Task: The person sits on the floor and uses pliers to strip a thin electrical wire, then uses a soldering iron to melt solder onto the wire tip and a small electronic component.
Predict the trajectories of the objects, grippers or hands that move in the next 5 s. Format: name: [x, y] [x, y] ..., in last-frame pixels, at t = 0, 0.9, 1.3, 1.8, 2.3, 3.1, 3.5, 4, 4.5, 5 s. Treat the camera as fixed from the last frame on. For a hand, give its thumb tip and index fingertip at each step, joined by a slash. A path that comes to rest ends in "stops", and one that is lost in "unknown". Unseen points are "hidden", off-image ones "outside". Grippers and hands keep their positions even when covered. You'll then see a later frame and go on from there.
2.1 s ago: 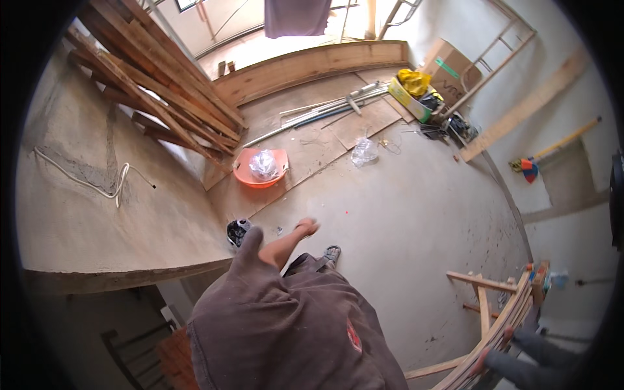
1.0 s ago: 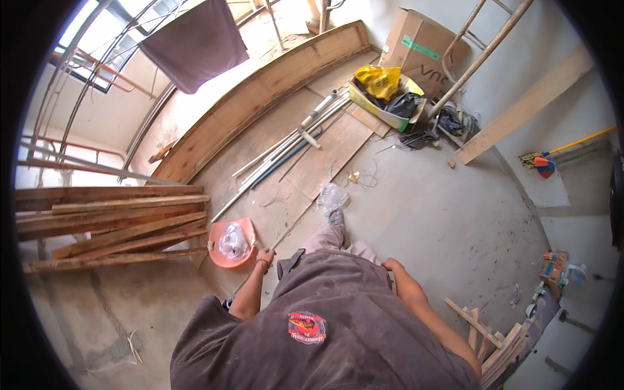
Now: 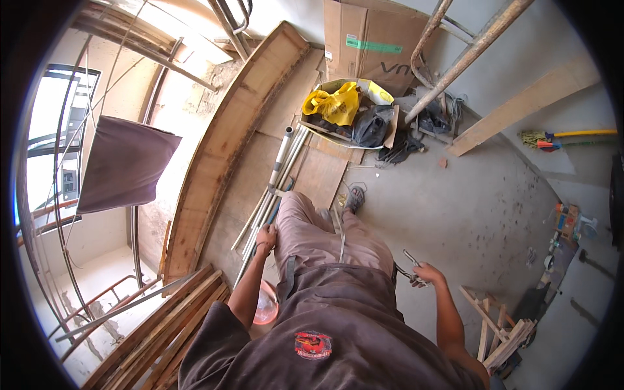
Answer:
yellow bag: [332, 103] [332, 103] [332, 103] [332, 103] [332, 103] [328, 108] [301, 95] [276, 93] [287, 115] [287, 115]
black-handled pliers: [410, 268] [336, 176] [343, 165] [337, 165] [332, 165] stops
clear-handled screwdriver: hidden hidden [324, 192] [337, 163] [333, 155] [341, 174] [341, 176] [330, 180] stops
left hand: [273, 225]/[271, 228] [276, 259]/[270, 259] [341, 173]/[343, 176] [345, 150]/[351, 149] [344, 143]/[350, 141] [355, 168]/[361, 170] [356, 171]/[361, 173] [355, 174]/[360, 176] [352, 175]/[355, 177] [350, 176]/[354, 178]
right hand: [414, 270]/[414, 273] [342, 191]/[346, 189] [345, 177]/[351, 170] [334, 172]/[334, 169] [355, 139]/[356, 133] [345, 97]/[344, 94] [293, 56]/[289, 56] [280, 87]/[286, 83] [318, 125]/[317, 108] [376, 125]/[381, 122]

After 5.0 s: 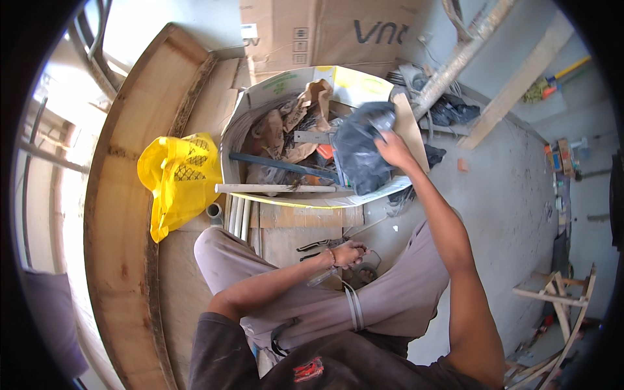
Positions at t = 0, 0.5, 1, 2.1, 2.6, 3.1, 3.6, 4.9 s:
black plastic bag: [364, 146] [236, 150] [258, 138] stops
clear-handled screwdriver: [326, 275] [309, 269] [322, 221] [305, 195] [309, 197] [315, 203] [302, 188] hidden
orange and black tool package with white back: [314, 137] [314, 137] [351, 111] [302, 133] [307, 135] [311, 138] [304, 130] [326, 181]
left hand: [361, 255]/[369, 254] [341, 246]/[347, 245] [334, 168]/[339, 175] [301, 136]/[302, 148] [306, 135]/[307, 144] [308, 139]/[313, 147] [308, 143]/[303, 163] [338, 183]/[330, 189]
right hand: [376, 139]/[378, 133] [259, 125]/[263, 128] [363, 130]/[363, 128] [341, 162]/[323, 158] [338, 163]/[327, 162] [336, 167]/[327, 163] [333, 166]/[326, 160] [426, 75]/[420, 78]

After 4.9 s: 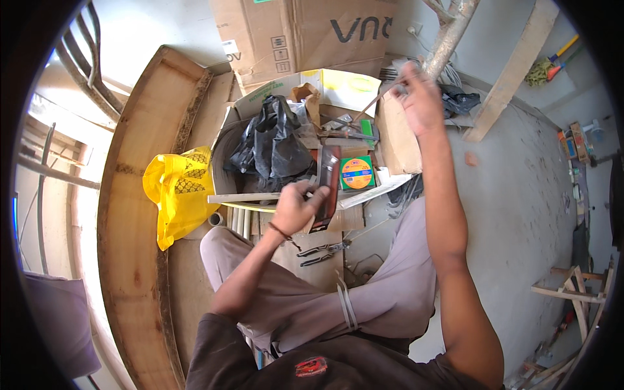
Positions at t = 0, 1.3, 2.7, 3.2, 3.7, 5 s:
black-handled pliers: [326, 252] [326, 252] [326, 250] [317, 254] [313, 254] [310, 257]
orange and black tool package with white back: [327, 185] [328, 153] [328, 153] hidden hidden hidden
thin rusty metal file: [378, 98] [392, 107] [344, 243] [347, 242] [345, 252] [334, 249]
left hand: [326, 188]/[319, 194] [245, 149]/[252, 146] [315, 260]/[315, 257] [320, 261]/[320, 259] [323, 259]/[327, 253] [323, 261]/[330, 250]
right hand: [410, 65]/[405, 70] [388, 109]/[389, 105] [346, 249]/[346, 242] [348, 246]/[349, 239] [350, 257]/[350, 252] [339, 254]/[340, 251]

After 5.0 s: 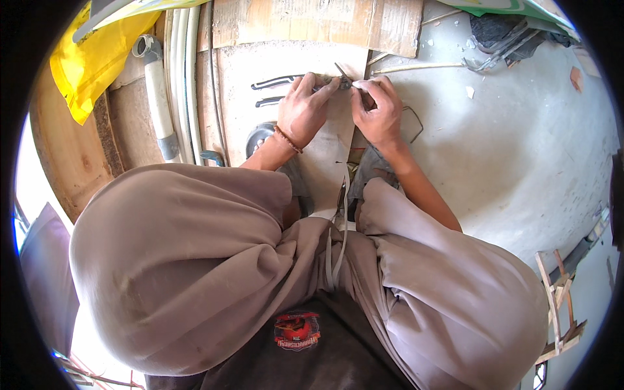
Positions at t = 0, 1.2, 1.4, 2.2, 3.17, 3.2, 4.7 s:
thin rusty metal file: [348, 79] [362, 63] [368, 65] [367, 58] [340, 73] stops
right hand: [356, 92]/[359, 85] [368, 74]/[370, 73] [379, 89]/[383, 82] [380, 80]/[379, 75] [351, 86]/[354, 86] stops

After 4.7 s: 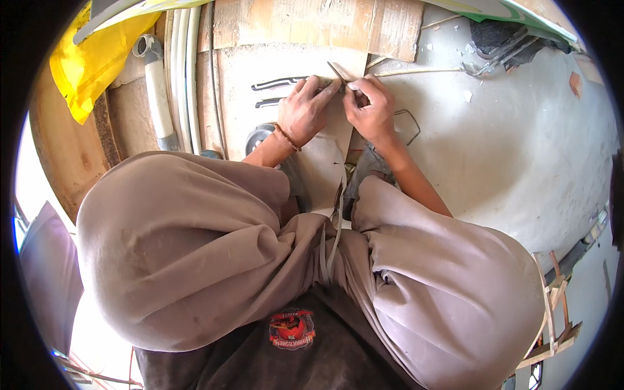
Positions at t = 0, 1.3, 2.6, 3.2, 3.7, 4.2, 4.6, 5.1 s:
black-handled pliers: [293, 88] [297, 89] [296, 88] [299, 86] [316, 91] stops
thin rusty metal file: [342, 79] [349, 83] [351, 83] [348, 80] [381, 101] [341, 97] [341, 105] [345, 117]
left hand: [323, 101]/[342, 81] [325, 104]/[344, 84] [322, 103]/[343, 82] [325, 103]/[344, 83] [335, 81]/[344, 70] [303, 70]/[315, 76] [302, 80]/[314, 84] [304, 78]/[321, 89]
right hand: [352, 94]/[354, 91] [353, 96]/[358, 97] [360, 96]/[364, 95] [354, 93]/[358, 90] [400, 112]/[395, 103] [397, 122]/[369, 148] [393, 142]/[376, 165] [403, 139]/[374, 168]

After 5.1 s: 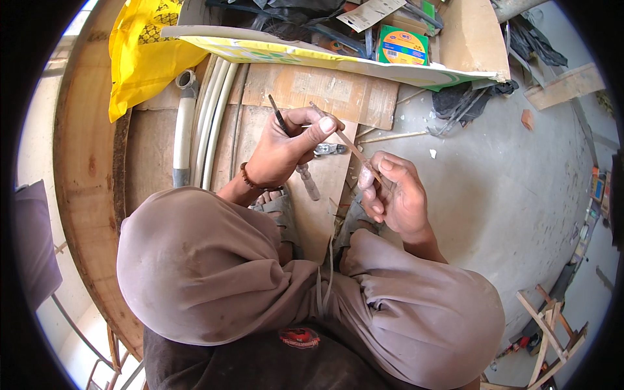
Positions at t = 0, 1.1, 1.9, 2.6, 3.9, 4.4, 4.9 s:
clear-handled screwdriver: [297, 156] [295, 150] hidden hidden [266, 157] [263, 156] hidden
thin rusty metal file: [351, 147] [349, 143] [357, 143] [378, 150] hidden hidden hidden
left hand: [330, 121]/[337, 131] [337, 135]/[348, 133] [325, 121]/[334, 150] [356, 164]/[351, 172] [292, 111]/[301, 110] [290, 118]/[294, 117] [306, 130]/[301, 140]
right hand: [386, 159]/[368, 184] [374, 169]/[378, 186] [371, 163]/[353, 169] [367, 160]/[367, 164] [339, 264]/[335, 262] [363, 206]/[364, 203] [366, 195]/[371, 192]

